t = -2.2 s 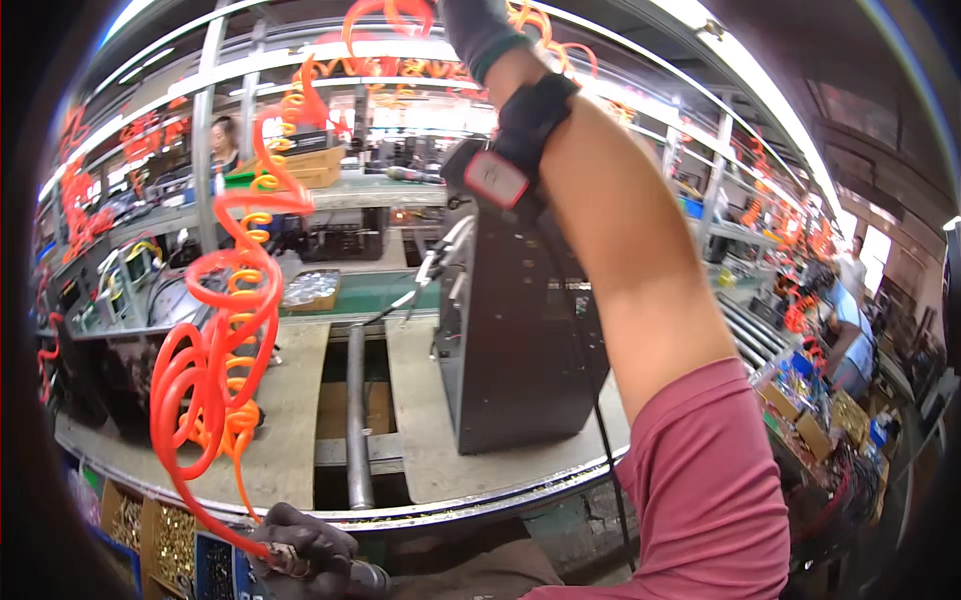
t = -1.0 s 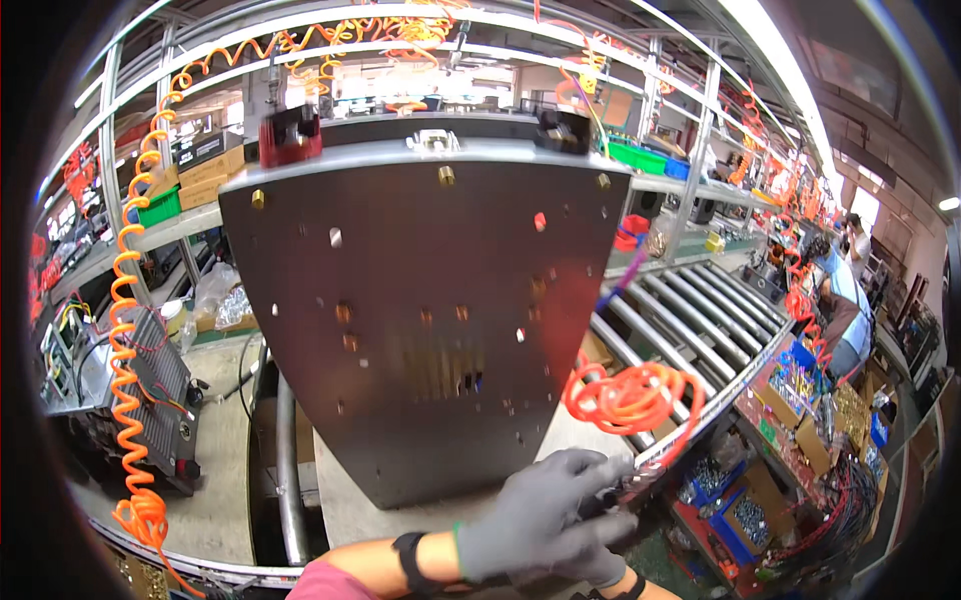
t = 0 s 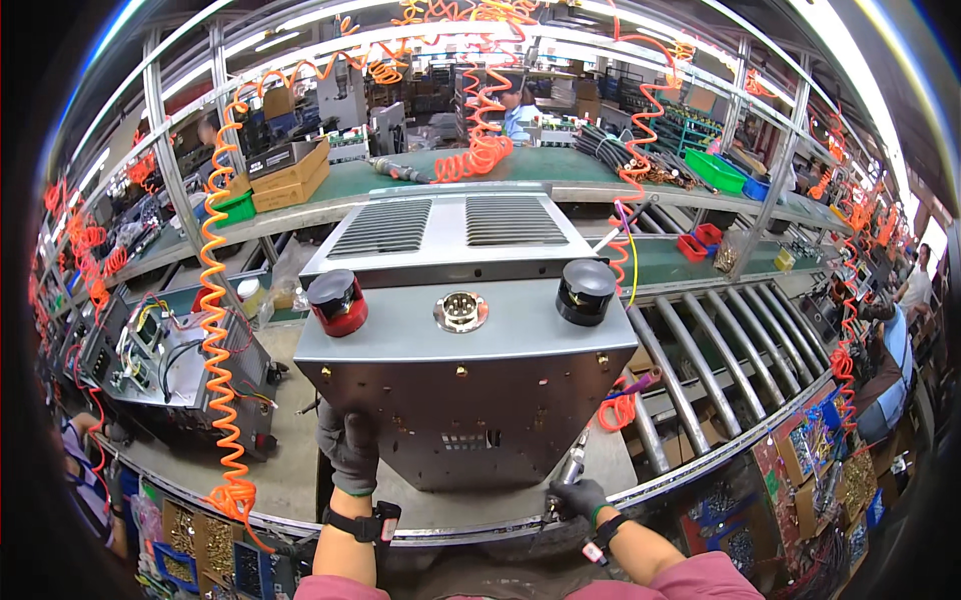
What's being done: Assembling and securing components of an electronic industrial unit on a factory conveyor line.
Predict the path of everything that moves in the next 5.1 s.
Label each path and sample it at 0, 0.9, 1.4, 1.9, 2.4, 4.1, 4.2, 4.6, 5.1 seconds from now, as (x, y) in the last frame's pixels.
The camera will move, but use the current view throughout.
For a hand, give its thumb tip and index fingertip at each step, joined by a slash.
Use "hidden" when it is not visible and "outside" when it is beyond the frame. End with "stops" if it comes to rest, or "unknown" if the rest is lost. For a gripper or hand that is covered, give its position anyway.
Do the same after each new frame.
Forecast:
grey metal electronic unit: (463, 357) (417, 356) (419, 352) (414, 355) (416, 370) stops
pneumatic screwdriver: (571, 474) (526, 489) (526, 489) (526, 489) (526, 489) (650, 372) (644, 369) (627, 347) (631, 336)
red-orange coiled air hose: (625, 247) (560, 199) (560, 199) (560, 199) (560, 199) (619, 393) (626, 376) (704, 298) (665, 242)
left hand: (354, 416)/(349, 385) (275, 254)/(292, 255) (289, 260)/(307, 268) (289, 248)/(305, 257) (232, 299)/(259, 301) (242, 578)/(232, 573) (246, 573)/(238, 570) (254, 551)/(252, 558) (261, 529)/(258, 536)
right hand: (554, 486)/(567, 494) (515, 226)/(507, 247) (546, 218)/(523, 215) (555, 237)/(538, 228) (564, 484)/(557, 474) (659, 381)/(609, 348) (648, 383)/(593, 331) (616, 358)/(566, 314) (629, 337)/(570, 282)

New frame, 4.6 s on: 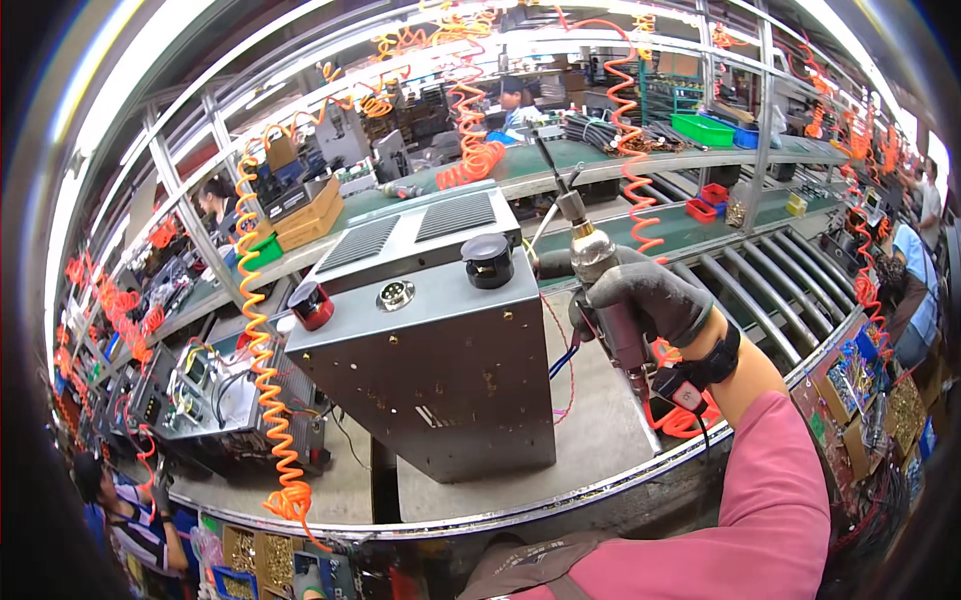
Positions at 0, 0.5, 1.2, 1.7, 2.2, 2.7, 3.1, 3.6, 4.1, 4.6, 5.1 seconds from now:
pneumatic screwdriver: (604, 285) (612, 279) (602, 336) (604, 457) (522, 518) (533, 535) (540, 542) (470, 541) (512, 489) (480, 408) (465, 392)
red-orange coiled air hose: (643, 217) (606, 185) (626, 250) (490, 277) (586, 321) (614, 335) (545, 365) (631, 384) (266, 435) (336, 331) (416, 308)
left hand: (315, 565)/(314, 573) (322, 543)/(319, 551) (321, 549)/(319, 555) (325, 590)/(321, 589) (292, 578)/(293, 579) (432, 535)/(443, 530) (429, 501)/(442, 509) (340, 447)/(372, 458) (286, 292)/(311, 291) (322, 261)/(360, 254) (325, 261)/(356, 261)
right hand: (595, 296)/(550, 271) (608, 279)/(556, 247) (590, 359)/(556, 338) (611, 498)/(576, 457) (530, 528)/(532, 527) (538, 552)/(541, 539) (540, 562)/(542, 544) (456, 567)/(469, 537) (530, 490)/(535, 492) (472, 378)/(499, 413) (438, 338)/(471, 399)

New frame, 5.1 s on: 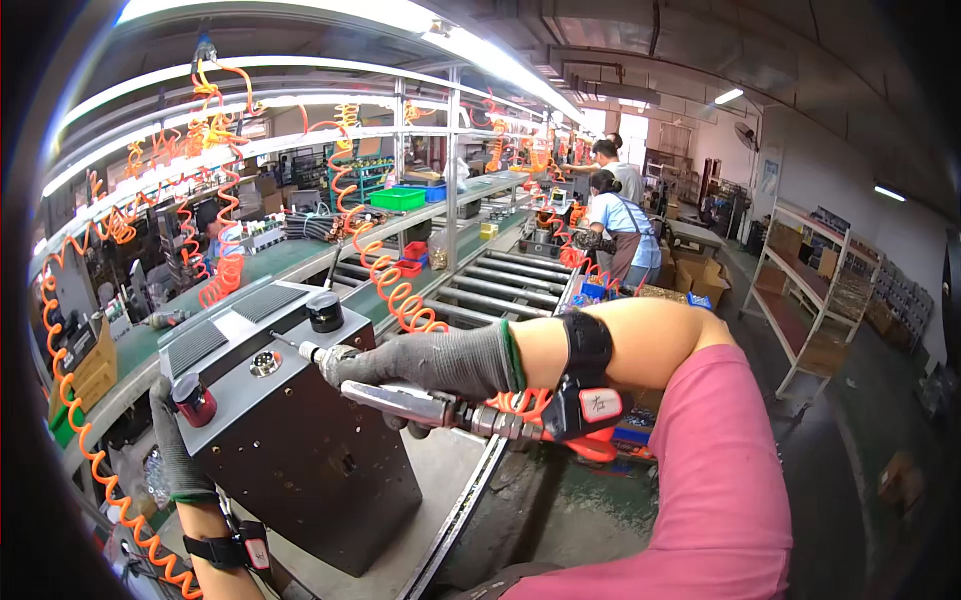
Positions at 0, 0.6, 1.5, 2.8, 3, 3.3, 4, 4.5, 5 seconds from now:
pneumatic screwdriver: (375, 382) (377, 388) (368, 394) (424, 538) (424, 539) (432, 541) (445, 395) (462, 348) (439, 344)
red-orange coiled air hose: (387, 277) (317, 295) (328, 304) (406, 405) (390, 349) (379, 335) (425, 289) (404, 271) (422, 264)
left hand: (158, 381)/(183, 376) (170, 373)/(194, 369) (162, 415)/(189, 419) (325, 596)/(335, 587) (312, 590)/(328, 584) (300, 587)/(311, 575) (121, 389)/(138, 391) (152, 378)/(163, 376) (130, 411)/(135, 394)
right hand: (331, 364)/(368, 405) (338, 398)/(373, 409) (342, 356)/(353, 416) (438, 544)/(416, 546) (445, 551)/(419, 550) (457, 562)/(413, 550) (443, 409)/(423, 402) (438, 331)/(453, 368) (421, 332)/(445, 371)

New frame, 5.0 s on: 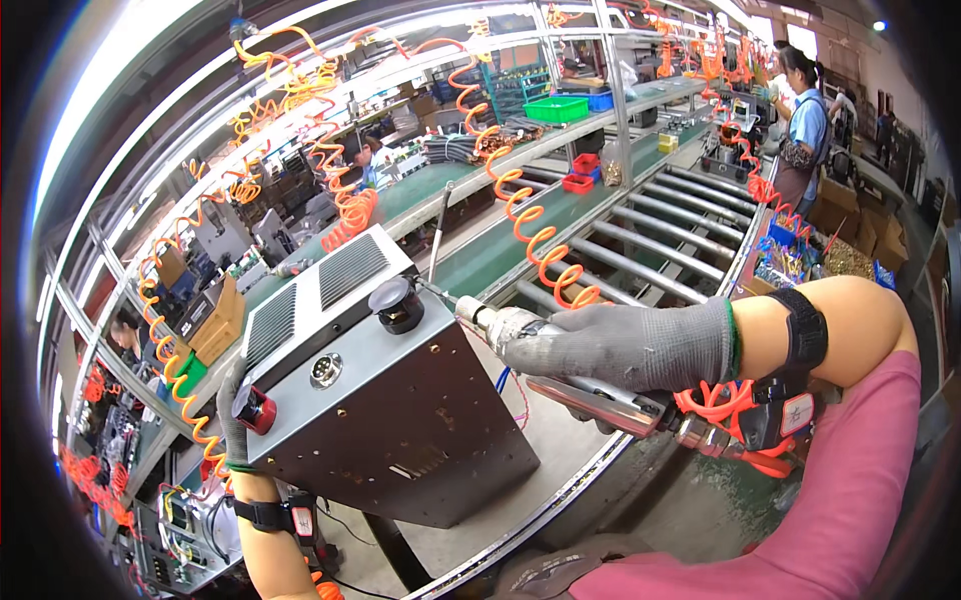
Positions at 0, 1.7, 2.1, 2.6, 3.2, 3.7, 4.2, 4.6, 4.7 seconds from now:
pneumatic screwdriver: (548, 360) (565, 312) (585, 369) (433, 549) (426, 579) (459, 573) (481, 554) (511, 572) (511, 573)
red-orange coiled air hose: (533, 232) (481, 250) (482, 335) (527, 304) (498, 375) (454, 485) (458, 496) (514, 496) (514, 495)
left hand: (236, 377)/(243, 359) (256, 356)/(270, 350) (337, 461)/(330, 441) (314, 510)/(310, 480) (273, 521)/(270, 482) (281, 528)/(284, 503) (291, 546)/(290, 529) outside outside
right hand: (515, 350)/(556, 391) (535, 294)/(549, 314) (565, 378)/(535, 365) (425, 585)/(428, 544) outside/(422, 569) outside/(440, 560) (480, 580)/(453, 537) (530, 586)/(499, 572) (530, 587)/(499, 574)

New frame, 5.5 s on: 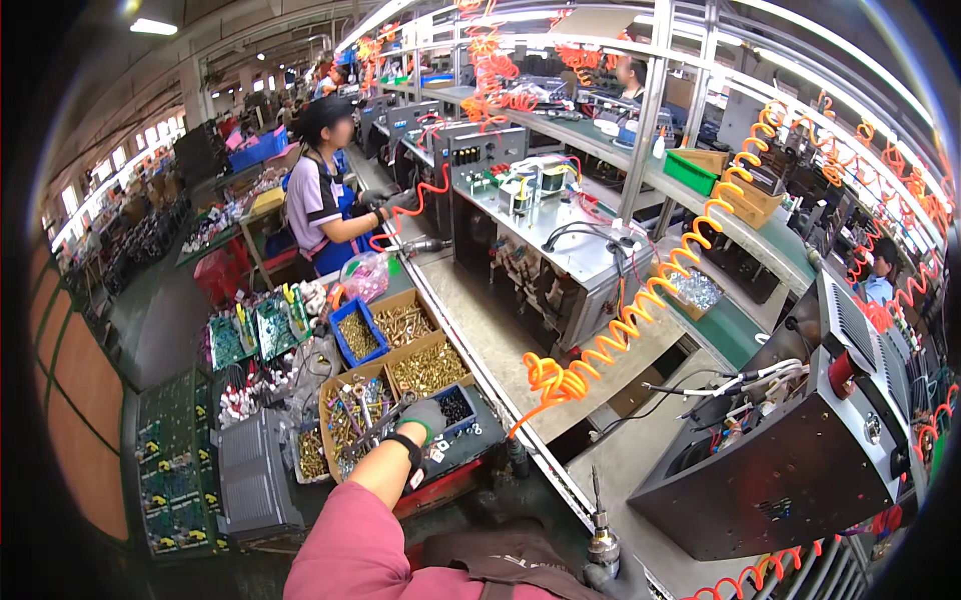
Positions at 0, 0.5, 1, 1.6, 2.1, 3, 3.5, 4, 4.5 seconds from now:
pneumatic screwdriver: (604, 555) (608, 537) (642, 552) (698, 555) (813, 497) (809, 464) (806, 461) (792, 480) outside
red-orange coiled air hose: (796, 558) (750, 560) (814, 532) (851, 512) (881, 480) (860, 460) (860, 463) (852, 470) (885, 516)
left hand: (442, 417)/(434, 418) (539, 422)/(538, 437) (649, 419)/(644, 442) (741, 401)/(745, 404) (800, 389)/(812, 370) (803, 408)/(806, 397) (801, 409)/(804, 401) (798, 404)/(801, 401) (796, 369)/(801, 345)
right hand: (586, 566)/(596, 547) (587, 552)/(599, 522) (614, 562)/(639, 527) (668, 561)/(695, 524) (829, 455)/(785, 510) (798, 428)/(782, 476) (795, 424)/(781, 463) (789, 437)/(768, 478) (792, 596)/(797, 586)

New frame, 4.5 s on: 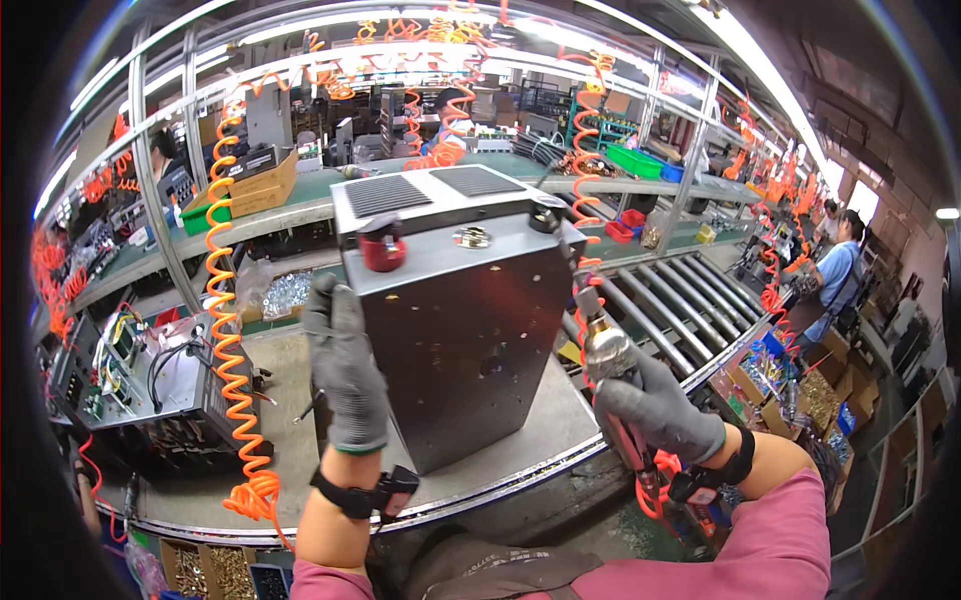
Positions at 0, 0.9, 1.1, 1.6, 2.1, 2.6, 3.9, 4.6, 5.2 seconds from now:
grey metal electronic unit: (455, 315) (455, 315) (455, 315) (427, 306) (432, 311) (496, 392) (486, 452) (377, 413) (414, 383)
pneumatic screwdriver: (619, 382) (546, 416) (543, 398) (543, 398) (543, 398) (543, 398) (543, 398) (543, 398) (540, 408)
red-orange coiled air hose: (586, 262) (591, 244) (599, 222) (599, 222) (599, 222) (599, 222) (599, 222) (599, 222) (576, 276)
left hand: (349, 292)/(340, 269) (306, 245)/(290, 249) (305, 246)/(291, 247) (302, 223)/(293, 236) (299, 231)/(310, 246) (310, 549)/(296, 500) (464, 590)/(448, 584) (404, 548)/(389, 546) (514, 473)/(494, 470)
right hand: (593, 391)/(588, 378) (540, 417)/(531, 410) (549, 348)/(544, 340) (496, 205)/(491, 203) (529, 206)/(515, 204) (662, 383)/(643, 367) (687, 483)/(634, 464) (557, 417)/(551, 404) (550, 416)/(540, 401)

